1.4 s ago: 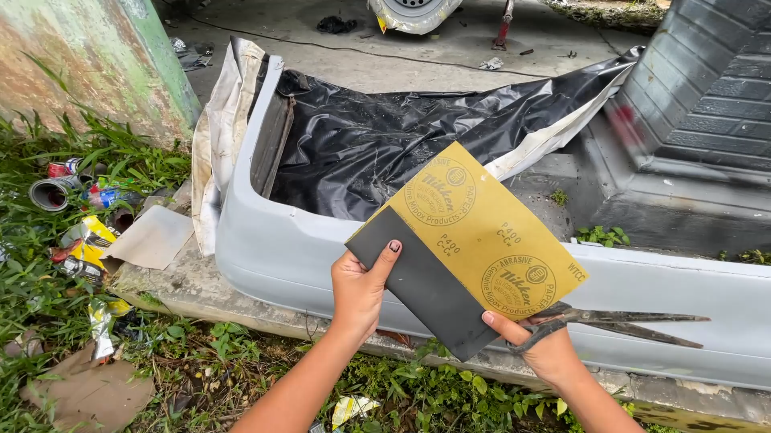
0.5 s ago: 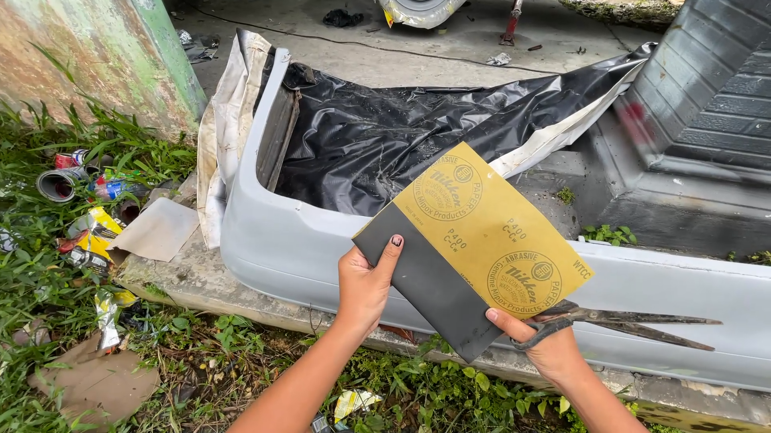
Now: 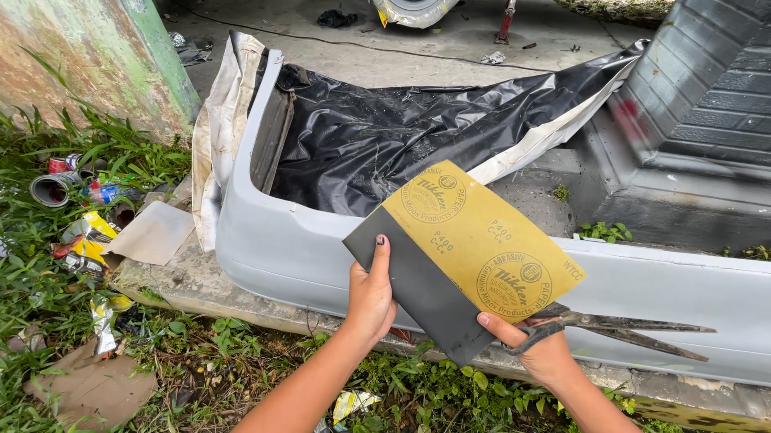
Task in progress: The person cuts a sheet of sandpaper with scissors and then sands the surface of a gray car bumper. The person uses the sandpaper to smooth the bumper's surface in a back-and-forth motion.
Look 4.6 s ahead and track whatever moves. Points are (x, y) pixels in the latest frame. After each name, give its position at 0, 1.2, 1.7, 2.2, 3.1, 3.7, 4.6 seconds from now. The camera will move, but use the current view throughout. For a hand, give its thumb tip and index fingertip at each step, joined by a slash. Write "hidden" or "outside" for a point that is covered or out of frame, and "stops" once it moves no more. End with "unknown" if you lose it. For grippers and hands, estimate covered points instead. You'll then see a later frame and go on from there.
black and yellow sandpaper sheet: (461, 259) (472, 241) (459, 262) (464, 254) (506, 232) (498, 237) (488, 242)
large dark metal scissors: (588, 322) (597, 316) (587, 322) (588, 320) (624, 326) (618, 319) (611, 326)
left hand: (382, 238)/(394, 231) (414, 252)/(426, 270) (359, 232)/(388, 227) (344, 226)/(382, 227) (471, 333)/(475, 320) (478, 337)/(480, 320) (446, 268)/(457, 284)
right hand: (483, 318)/(486, 290) (491, 306)/(497, 287) (481, 314)/(499, 331) (481, 315)/(486, 292) (509, 294)/(527, 258) (512, 287)/(525, 255) (505, 296)/(522, 257)

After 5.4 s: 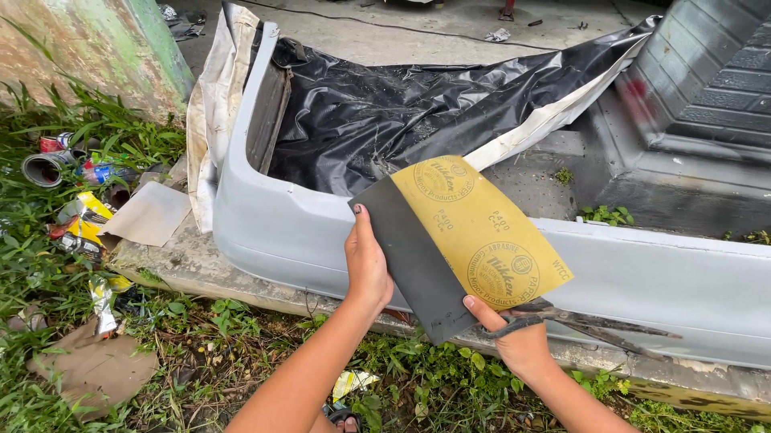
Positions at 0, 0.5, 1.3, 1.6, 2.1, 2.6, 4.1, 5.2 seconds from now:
black and yellow sandpaper sheet: (458, 245) (453, 240) (458, 243) (458, 246) (473, 253) (472, 249) (496, 207) (378, 218)
large dark metal scissors: (571, 320) (560, 321) (581, 319) (578, 317) (619, 308) (603, 290) (634, 300) (521, 299)
left hand: (358, 208)/(390, 203) (346, 203)/(374, 204) (365, 205)/(400, 208) (357, 205)/(388, 209) (382, 241)/(386, 229) (374, 226)/(381, 207) (447, 271)/(447, 284) (370, 258)/(372, 243)
right hand: (469, 301)/(477, 272) (459, 304)/(470, 277) (473, 310)/(480, 283) (477, 312)/(481, 287) (514, 315)/(516, 277) (510, 311)/(513, 284) (515, 295)/(526, 264) (504, 328)/(506, 337)

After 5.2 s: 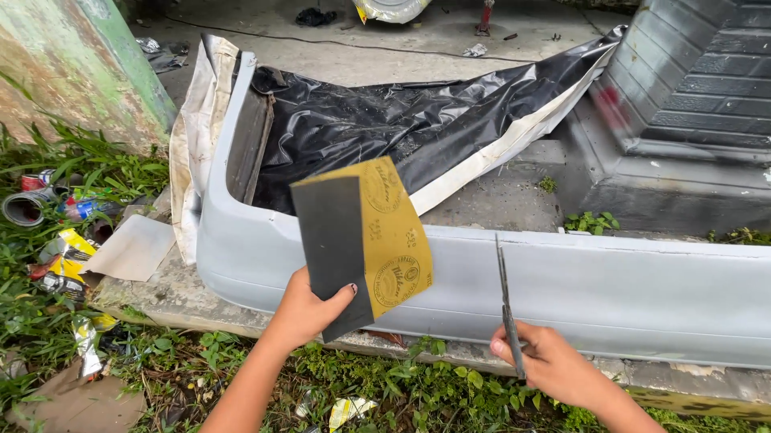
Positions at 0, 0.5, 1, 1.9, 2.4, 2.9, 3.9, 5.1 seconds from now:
black and yellow sandpaper sheet: (359, 243) (388, 209) (408, 213) (407, 224) (414, 217) (412, 216) (409, 234) (432, 246)
large dark metal scissors: (508, 318) hidden hidden (475, 330) (471, 334) (473, 338) (474, 340) (478, 342)
left hand: (352, 285)/(354, 269) (381, 254)/(380, 241) (400, 261)/(397, 248) (427, 288)/(409, 256) (422, 295)/(412, 275) (420, 301)/(409, 274) (422, 310)/(411, 268) (425, 297)/(421, 288)

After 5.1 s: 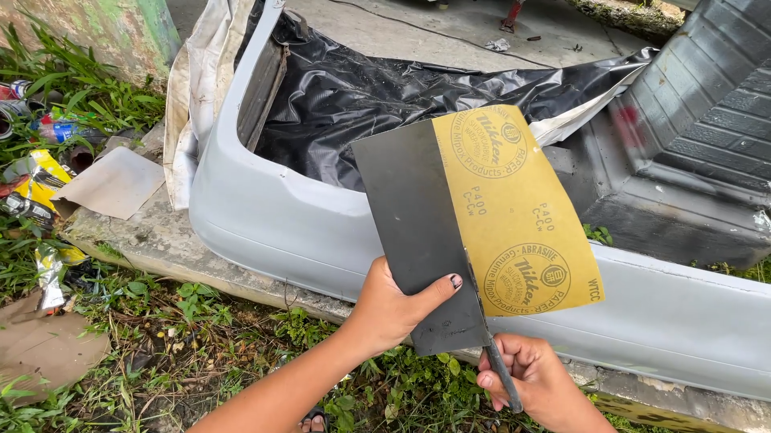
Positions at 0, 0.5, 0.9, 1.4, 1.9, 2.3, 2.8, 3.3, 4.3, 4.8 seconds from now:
black and yellow sandpaper sheet: (470, 229) (465, 221) (463, 225) (467, 223) (475, 242) (474, 240) (472, 238) (473, 242) (472, 253) (468, 255)
large dark metal scissors: (487, 332) (478, 324) (473, 322) (468, 320) (476, 328) stops
left hand: (455, 279)/(450, 270) (441, 263)/(440, 246) (433, 251)/(428, 244) (432, 252)/(427, 243) (447, 265)/(441, 257) (447, 265)/(440, 261) (446, 264)/(435, 264) (446, 265)/(438, 261) (447, 269)/(437, 247) (439, 255)/(432, 240)
right hand: (477, 376)/(487, 377) (471, 370)/(483, 372) (463, 363)/(476, 365) (459, 368)/(475, 364) (465, 368)/(483, 366) (465, 370)/(487, 371) (467, 366)/(480, 373) (467, 366)/(477, 367) (467, 366)/(479, 372) (467, 359)/(482, 371)

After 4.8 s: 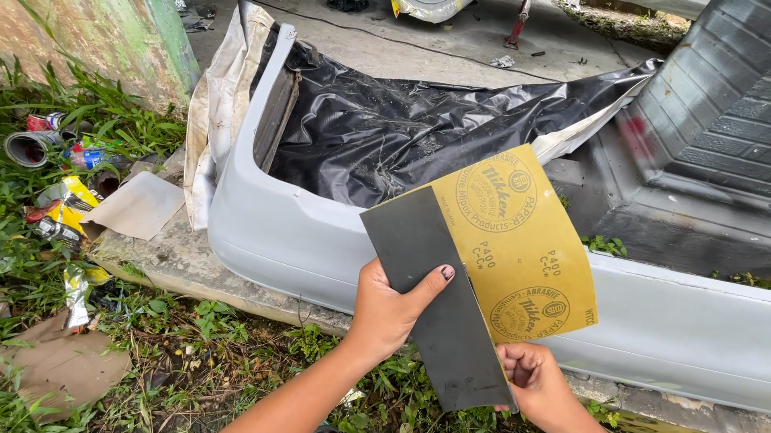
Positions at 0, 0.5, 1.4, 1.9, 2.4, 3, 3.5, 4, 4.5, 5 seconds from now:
black and yellow sandpaper sheet: (475, 269) (484, 278) (489, 297) (488, 297) (486, 299) (475, 301) (475, 306) (492, 326) stops
large dark metal scissors: (492, 342) (494, 322) (496, 328) (495, 329) (496, 329) (495, 348) (491, 345) (502, 320) stops
left hand: (446, 270)/(439, 256) (461, 278)/(453, 267) (470, 293)/(462, 286) (471, 294)/(463, 290) (472, 295)/(461, 293) (460, 278)/(462, 274) (457, 271)/(455, 275) (480, 298)/(477, 306) (482, 300)/(476, 311) (482, 300)/(472, 317)
right hand: (479, 373)/(494, 386) (494, 381)/(471, 346) (479, 376)/(466, 360) (478, 375)/(473, 373) (479, 377)/(472, 369) (477, 376)/(483, 383) (477, 372)/(494, 386) (488, 375)/(471, 358) (480, 375)/(472, 367) (477, 377)/(481, 376)

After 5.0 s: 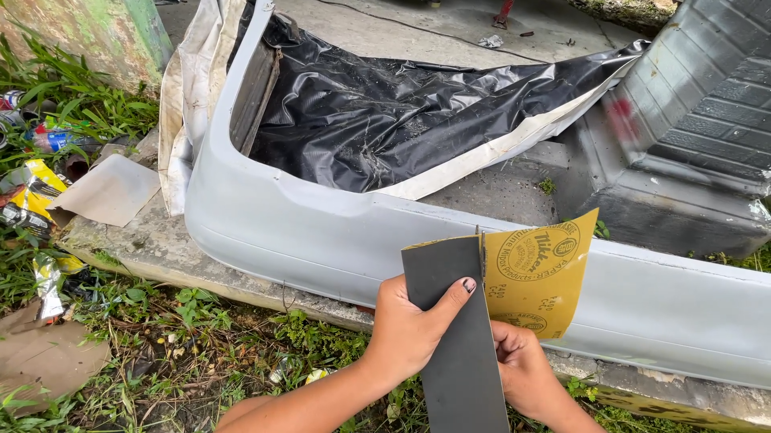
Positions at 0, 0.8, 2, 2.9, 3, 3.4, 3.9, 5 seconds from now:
black and yellow sandpaper sheet: (477, 313) (465, 328) (415, 355) (364, 319) (369, 324) (380, 328) (379, 325) (375, 339)
large dark metal scissors: (488, 303) (483, 306) (457, 297) (440, 330) (440, 332) (442, 338) (436, 347) (453, 341)
left hand: (467, 283)/(457, 300) (466, 298)/(458, 313) (433, 317)/(423, 331) (375, 310)/(400, 264) (383, 317)/(408, 269) (393, 322)/(420, 272) (379, 327)/(413, 259) (383, 331)/(418, 286)
right hand: (462, 359)/(467, 358) (459, 354)/(452, 341) (437, 352)/(439, 357) (446, 377)/(460, 371) (447, 380)/(460, 373) (450, 390)/(457, 382) (449, 397)/(455, 387) (460, 387)/(467, 379)

